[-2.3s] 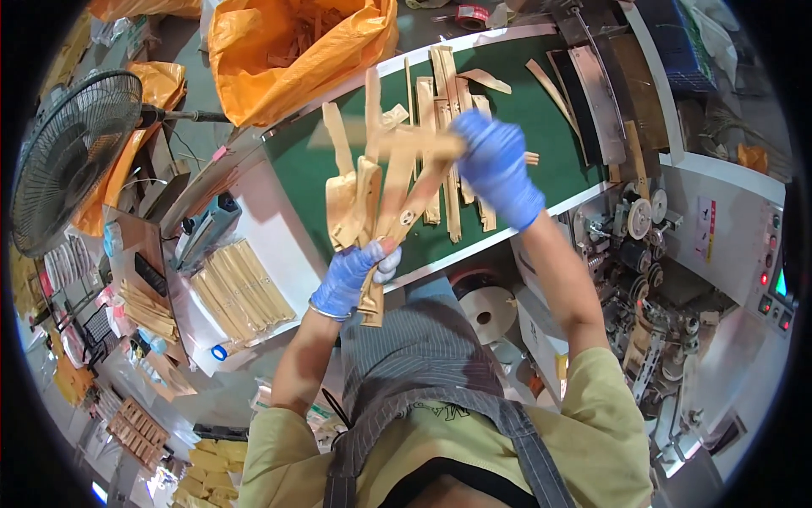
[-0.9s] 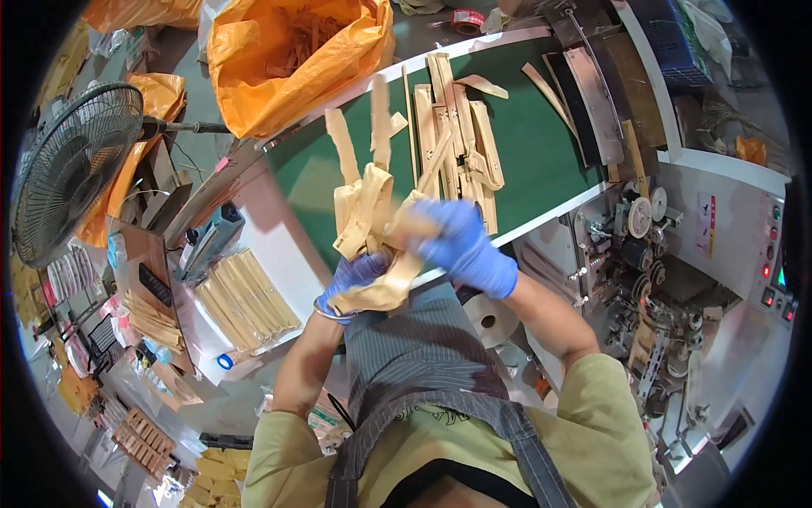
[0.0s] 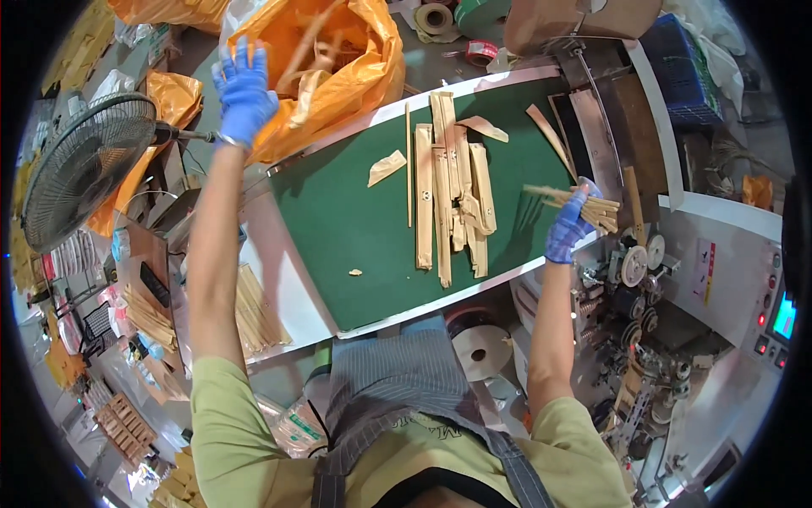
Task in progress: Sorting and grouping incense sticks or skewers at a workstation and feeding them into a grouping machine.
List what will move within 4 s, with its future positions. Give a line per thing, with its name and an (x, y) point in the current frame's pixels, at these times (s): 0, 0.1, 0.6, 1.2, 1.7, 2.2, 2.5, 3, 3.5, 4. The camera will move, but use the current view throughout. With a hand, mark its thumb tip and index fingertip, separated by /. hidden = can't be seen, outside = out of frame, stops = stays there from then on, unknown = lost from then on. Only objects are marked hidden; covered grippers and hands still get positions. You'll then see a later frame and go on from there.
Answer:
bundle of bare bamboo sticks: (581, 204) (575, 206) (406, 118) (507, 175) (460, 161) (373, 230) (416, 213) (427, 180) (453, 210) (589, 178)
torn paper scrap: (387, 166) (387, 166) (364, 167) (352, 215) (341, 266) (312, 264) hidden hidden hidden hidden
single bamboo stick: (409, 165) (409, 165) (409, 165) (507, 196) hidden hidden hidden hidden hidden hidden
panda-print paper sleeve: (424, 196) (424, 196) (424, 196) (394, 193) (370, 206) (285, 220) (363, 251) (320, 268) (363, 248) (277, 77)
panda-print paper sleeve: (443, 216) (443, 216) (443, 216) (443, 216) (398, 221) (346, 235) (361, 238) (376, 292) (389, 269) (295, 99)
left hand: (269, 83)/(263, 50) (334, 122)/(335, 97) (360, 175)/(357, 175) (409, 227)/(398, 217) (374, 265)/(378, 271) (347, 269)/(353, 259) (349, 274)/(343, 259) (357, 314)/(362, 307) (374, 297)/(379, 282) (276, 128)/(250, 101)
right hand: (585, 183)/(580, 182) (577, 185)/(571, 185) (397, 135)/(408, 132) (508, 141)/(502, 145) (432, 158)/(434, 157) (357, 241)/(359, 233) (386, 180)/(391, 184) (399, 188)/(405, 180) (411, 205)/(416, 209) (620, 137)/(609, 142)

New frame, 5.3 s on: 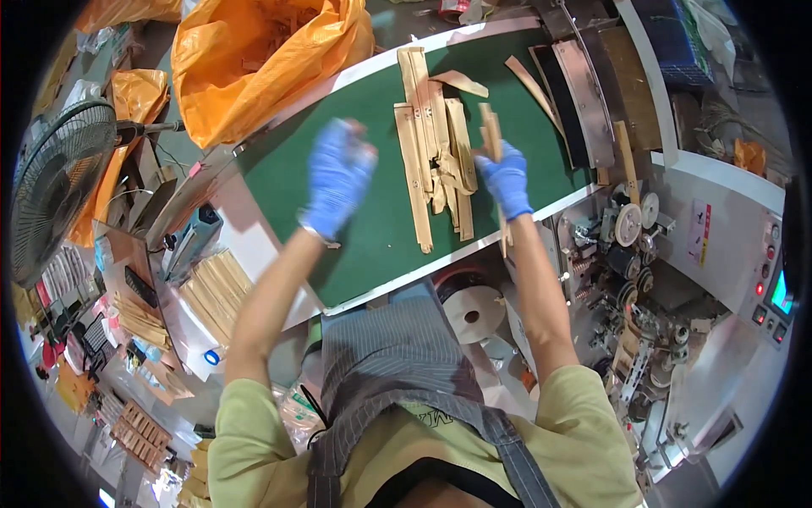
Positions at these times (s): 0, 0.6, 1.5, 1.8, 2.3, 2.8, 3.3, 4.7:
bundle of bare bamboo sticks: (497, 171) (471, 189) (449, 152) (363, 276) (560, 141) (435, 206) (513, 105) (318, 212)
crumpled kraft paper sleeve: (461, 159) (407, 203) (376, 227) (368, 226) (327, 233) (376, 205) hidden hidden
bunch of long kraft paper sleeves: (420, 140) (420, 140) (420, 140) (420, 140) (420, 140) (420, 140) (420, 140) (254, 335)
left hand: (366, 145)/(352, 129) (411, 169)/(416, 170) (352, 279)/(355, 229) (359, 277)/(358, 241) (339, 264)/(340, 246) (388, 234)/(389, 220) (227, 38)/(223, 4) (291, 313)/(305, 309)
right hand: (482, 152)/(491, 151) (448, 166)/(449, 172) (415, 142)/(420, 145) (354, 282)/(339, 265) (520, 115)/(517, 118) (414, 182)/(413, 183) (503, 97)/(508, 103) (283, 213)/(299, 212)

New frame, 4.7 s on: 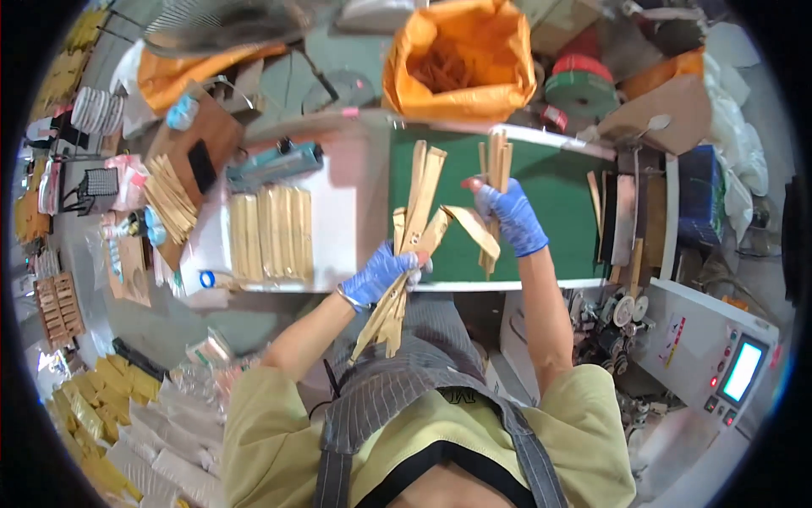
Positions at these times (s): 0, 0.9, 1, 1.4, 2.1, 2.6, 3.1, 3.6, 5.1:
bundle of bare bamboo sticks: (495, 197) (389, 160) (456, 158) (483, 195) (484, 248) (555, 277) (496, 254) (440, 247) (513, 242)
bunch of long kraft paper sleeves: (409, 248) (158, 324) (210, 335) (327, 314) (399, 326) (426, 329) (270, 308) (336, 311) (205, 424)
left hand: (427, 252)/(429, 259) (329, 208)/(342, 205) (351, 241)/(357, 224) (379, 265)/(383, 233) (409, 299)/(422, 271) (443, 300)/(470, 278) (348, 273)/(346, 248) (396, 282)/(396, 265) (304, 262)/(316, 225)
right hand: (476, 184)/(475, 191) (353, 170)/(373, 171) (441, 118)/(441, 136) (467, 167)/(471, 179) (477, 222)/(482, 224) (561, 254)/(550, 249) (486, 232)/(484, 233) (424, 219)/(425, 225) (527, 166)/(523, 182)

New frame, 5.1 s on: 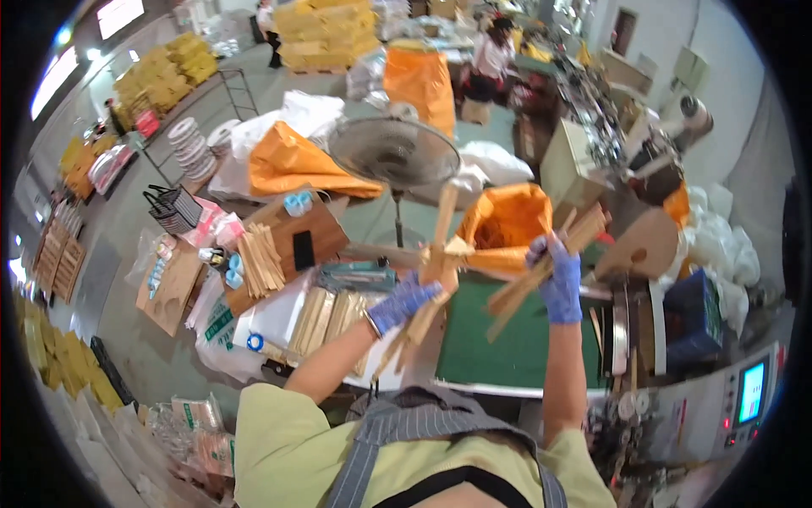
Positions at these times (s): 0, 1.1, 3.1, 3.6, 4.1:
bundle of bare bamboo sticks: (548, 264) (539, 237) (560, 252) (535, 268) (547, 275)
bunch of long kraft paper sleeves: (429, 282) (466, 255) (429, 291) (459, 283) (448, 267)
left hand: (441, 285)/(444, 275) (462, 281)/(468, 260) (445, 268)/(456, 272) (474, 282)/(487, 275) (456, 240)/(467, 239)
right hand: (551, 232)/(550, 239) (522, 224)/(521, 221) (553, 246)/(556, 241) (522, 255)/(519, 247) (552, 254)/(544, 257)

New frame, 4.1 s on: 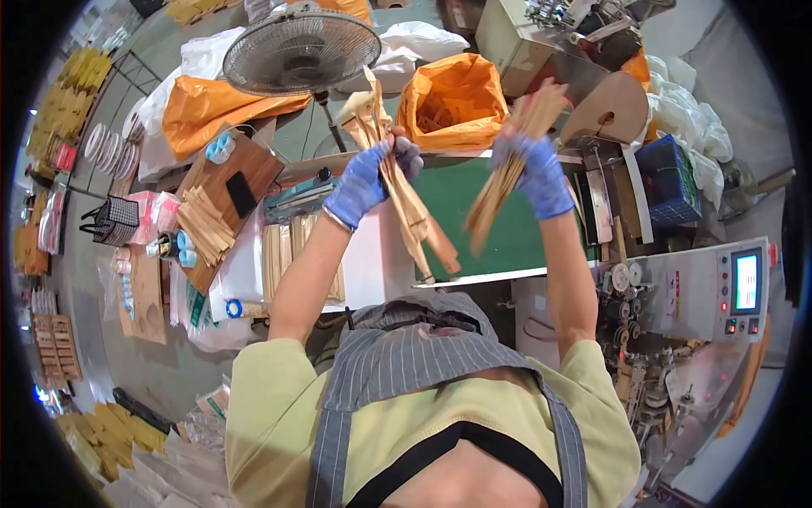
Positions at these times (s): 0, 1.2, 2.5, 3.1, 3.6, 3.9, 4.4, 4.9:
bundle of bare bamboo sticks: (514, 159) (478, 103) (488, 187) (564, 189) (618, 209) (559, 213) (503, 206) (474, 213)
bunch of long kraft paper sleeves: (391, 171) (411, 161) (441, 193) (502, 222) (465, 113) (461, 96) hidden hidden
thin kraft paper strip: hidden hidden hidden hidden hidden hidden (375, 190) (395, 158)
left hand: (391, 138)/(404, 134) (416, 150)/(436, 151) (447, 181)/(453, 179) (505, 225)/(504, 204) (466, 121)/(464, 113) (434, 108)/(426, 89) (364, 194)/(366, 186) (394, 166)/(393, 159)
right hand: (516, 132)/(506, 137) (454, 75)/(459, 83) (479, 185)/(483, 176) (547, 173)/(547, 176) (633, 199)/(631, 199) (565, 203)/(562, 202) (520, 194)/(515, 193) (495, 200)/(493, 202)

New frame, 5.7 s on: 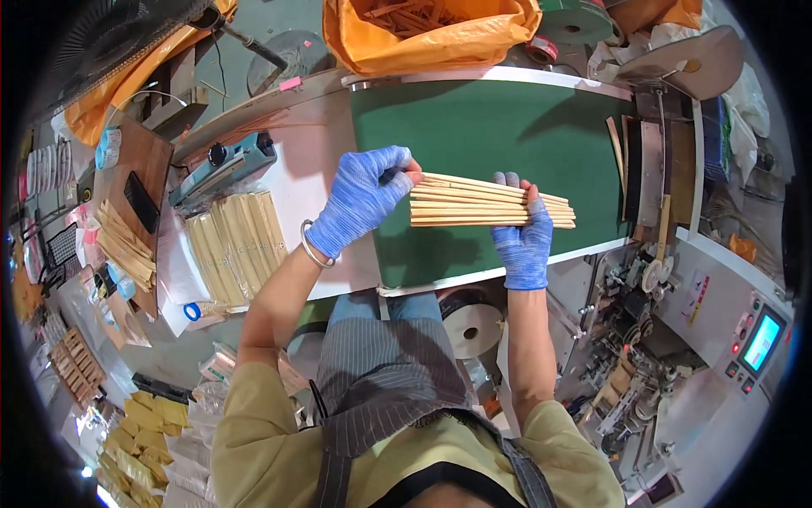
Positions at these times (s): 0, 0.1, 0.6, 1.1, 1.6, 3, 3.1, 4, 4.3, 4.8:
bundle of bare bamboo sticks: (492, 203) (503, 205) (563, 193) (559, 185) (569, 195) (392, 215) (341, 210) (323, 146) (313, 167) (318, 201)
single bamboo stick: hidden hidden hidden (562, 200) (382, 5) hidden hidden hidden hidden hidden
small bunch of loose bamboo sticks: (235, 137) (235, 137) (235, 137) (235, 137) (235, 137) (235, 137) (235, 137) (244, 142) (248, 143) (251, 148)
left hand: (417, 179)/(415, 172) (428, 180)/(426, 175) (324, 6)/(325, 2) (519, 184)/(512, 181) outside (287, 92)/(277, 78) (234, 121)/(230, 112) (225, 168)/(224, 142) (234, 155)/(236, 140) (245, 145)/(249, 138)
right hand: (539, 188)/(530, 184) (550, 190)/(540, 185) (607, 192)/(600, 182) (603, 185)/(595, 173) (594, 181)/(590, 176) (393, 190)/(392, 186) (332, 188)/(332, 182) (326, 120)/(330, 128) (304, 143)/(305, 146) (311, 178)/(310, 181)

